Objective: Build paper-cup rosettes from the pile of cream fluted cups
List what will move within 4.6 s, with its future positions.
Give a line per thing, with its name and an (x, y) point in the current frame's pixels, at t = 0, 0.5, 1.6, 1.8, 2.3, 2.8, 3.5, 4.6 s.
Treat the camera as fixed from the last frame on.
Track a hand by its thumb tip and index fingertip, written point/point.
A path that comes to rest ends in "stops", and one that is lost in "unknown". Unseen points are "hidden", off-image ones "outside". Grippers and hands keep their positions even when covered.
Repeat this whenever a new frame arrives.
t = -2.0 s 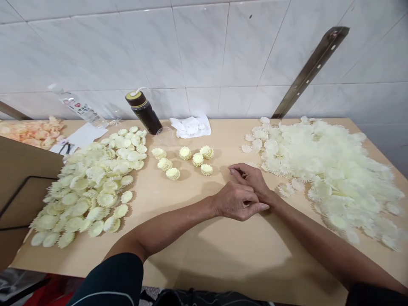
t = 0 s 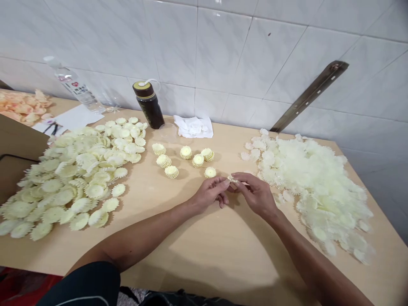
small stack of cream fluted cups: (233, 180) (237, 188) (239, 178) (238, 179) (238, 180) (236, 187) (238, 180) (235, 186)
left hand: (232, 183)/(234, 186) (240, 192)/(235, 197) (230, 181)/(231, 185) (231, 181)/(232, 185) (231, 181)/(232, 178) (234, 188)/(234, 185) (234, 184)/(234, 184) (239, 188)/(235, 185)
right hand: (236, 183)/(232, 180) (238, 192)/(234, 181) (239, 180)/(234, 171) (239, 180)/(233, 177) (238, 176)/(233, 183) (235, 186)/(230, 186) (241, 184)/(228, 181) (235, 182)/(234, 191)

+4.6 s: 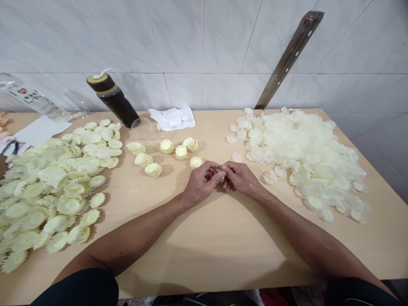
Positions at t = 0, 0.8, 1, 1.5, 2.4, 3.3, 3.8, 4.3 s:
left hand: (225, 173)/(222, 171) (219, 171)/(216, 172) (220, 171)/(217, 174) (218, 168)/(217, 175) (219, 167)/(218, 171) (219, 167)/(219, 171) (222, 172)/(220, 170) (222, 177)/(218, 176)
right hand: (220, 167)/(222, 177) (219, 175)/(214, 167) (224, 181)/(215, 164) (220, 171)/(216, 169) (220, 169)/(221, 168) (224, 163)/(221, 169) (222, 165)/(221, 167) (218, 171)/(216, 171)

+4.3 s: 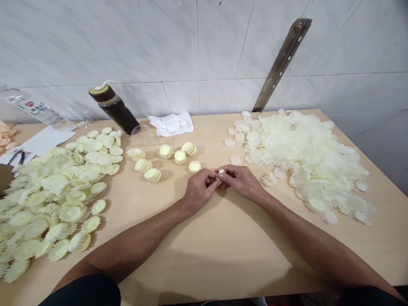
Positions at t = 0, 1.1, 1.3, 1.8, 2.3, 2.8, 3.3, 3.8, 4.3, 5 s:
left hand: (221, 180)/(217, 180) (222, 173)/(220, 180) (223, 174)/(218, 173) (220, 173)/(218, 176) (221, 174)/(218, 173) (222, 172)/(220, 176) (224, 174)/(222, 175) (224, 174)/(220, 177) stops
right hand: (217, 175)/(215, 175) (221, 171)/(224, 177) (222, 172)/(217, 169) (221, 176)/(224, 174) (222, 169)/(225, 180) (222, 171)/(227, 170) (221, 171)/(219, 170) (223, 167)/(224, 173) (244, 151)/(242, 153) (249, 151)/(246, 150)

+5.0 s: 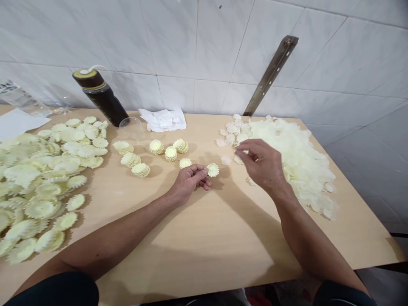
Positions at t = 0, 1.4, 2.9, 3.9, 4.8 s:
right hand: (239, 151)/(235, 150) (216, 162)/(217, 167) (213, 169)/(212, 169) (215, 166)/(214, 171) (235, 150)/(235, 154)

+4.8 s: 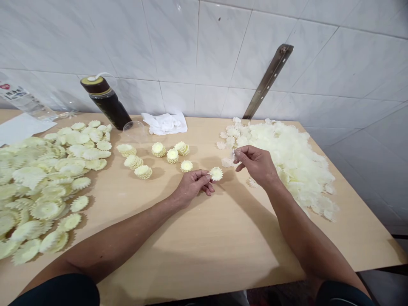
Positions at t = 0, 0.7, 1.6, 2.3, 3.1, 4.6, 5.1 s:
right hand: (235, 152)/(235, 156) (214, 172)/(214, 172) (215, 168)/(216, 174) (233, 153)/(233, 158) (215, 173)/(212, 172) (221, 158)/(222, 165) (217, 168)/(215, 169)

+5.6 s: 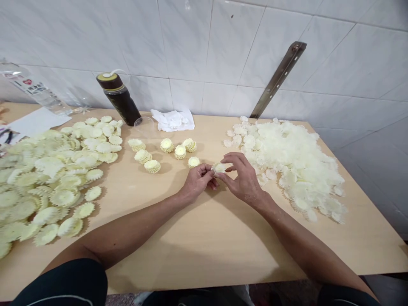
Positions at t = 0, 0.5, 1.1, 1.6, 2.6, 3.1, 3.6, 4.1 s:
small stack of cream fluted cups: (220, 168) (220, 171) (220, 173) (227, 189) (218, 176) (206, 176) stops
left hand: (221, 169)/(216, 173) (224, 173)/(220, 176) (223, 172)/(220, 172) (230, 185)/(222, 191) (221, 168)/(221, 177) (217, 173)/(218, 177) stops
right hand: (216, 174)/(220, 163) (223, 168)/(221, 168) (225, 164)/(228, 158) (255, 141)/(260, 141) (225, 174)/(220, 168) (221, 177)/(221, 172) (224, 167)/(226, 174) (224, 162)/(230, 174)

